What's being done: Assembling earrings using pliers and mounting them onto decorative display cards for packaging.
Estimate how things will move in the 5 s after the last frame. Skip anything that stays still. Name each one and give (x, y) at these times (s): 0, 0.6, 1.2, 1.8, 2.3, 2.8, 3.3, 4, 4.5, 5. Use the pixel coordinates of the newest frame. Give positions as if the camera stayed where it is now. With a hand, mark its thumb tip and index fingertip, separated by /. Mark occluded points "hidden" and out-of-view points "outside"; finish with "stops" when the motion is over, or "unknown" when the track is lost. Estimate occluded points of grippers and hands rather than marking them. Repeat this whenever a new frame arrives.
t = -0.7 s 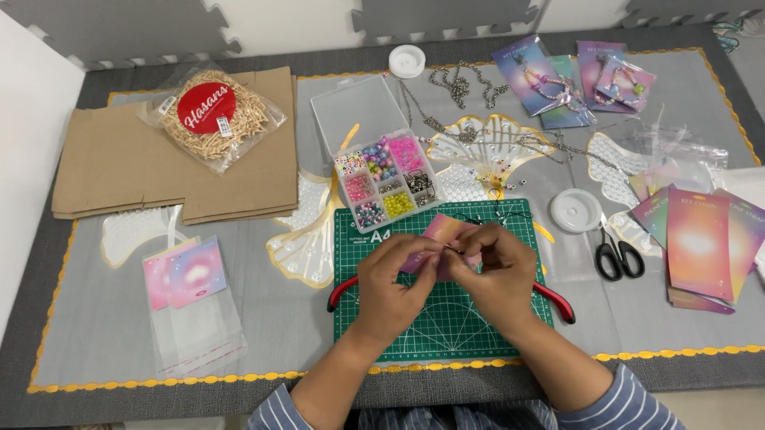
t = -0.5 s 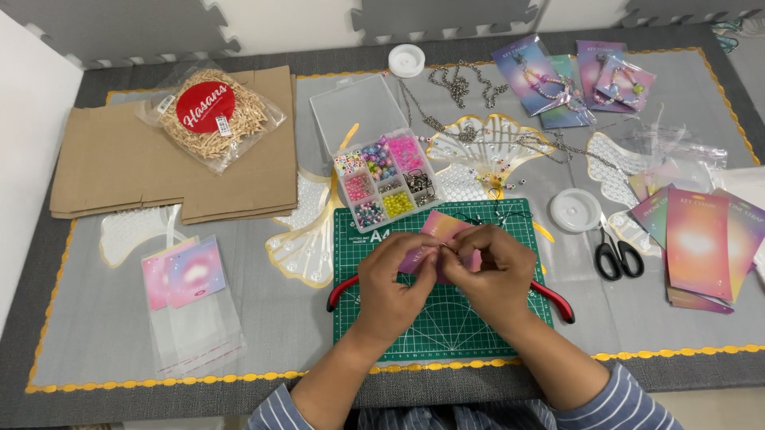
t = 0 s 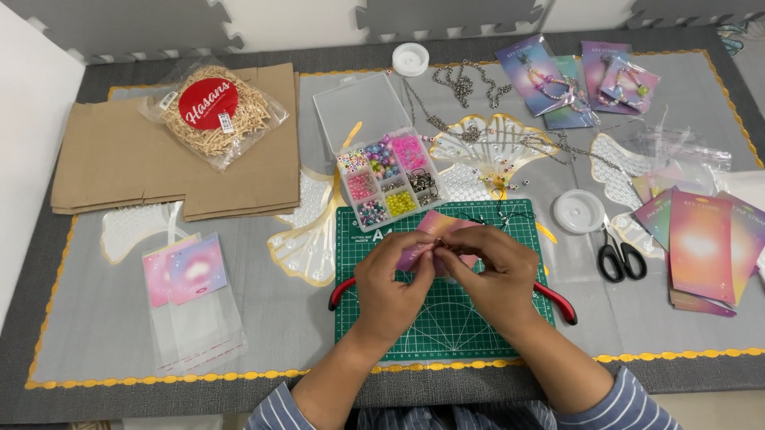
pink gradient keychain display card: (439, 239) (449, 237) (447, 235) (441, 243) (429, 257) (433, 245) (437, 253) (429, 230) (424, 239) (419, 257)
beaded keychain charm: hidden hidden hidden (448, 271) (439, 275) (443, 260) (444, 264) (434, 249) (427, 259) (422, 274)
left hand: (428, 251)/(436, 236) (432, 248)/(442, 234) (429, 246)/(436, 227) (430, 247)/(438, 227) (417, 239)/(435, 224) (429, 238)/(435, 213) (429, 238)/(437, 228) (428, 224)/(427, 205) (421, 229)/(427, 203) (414, 216)/(406, 194)
right hand: (440, 249)/(448, 235) (436, 249)/(444, 243) (433, 250)/(440, 243) (441, 255)/(444, 246) (438, 258)/(435, 250) (443, 254)/(462, 246) (444, 256)/(467, 252) (434, 263)/(455, 241) (447, 254)/(469, 228) (439, 282)/(429, 245)

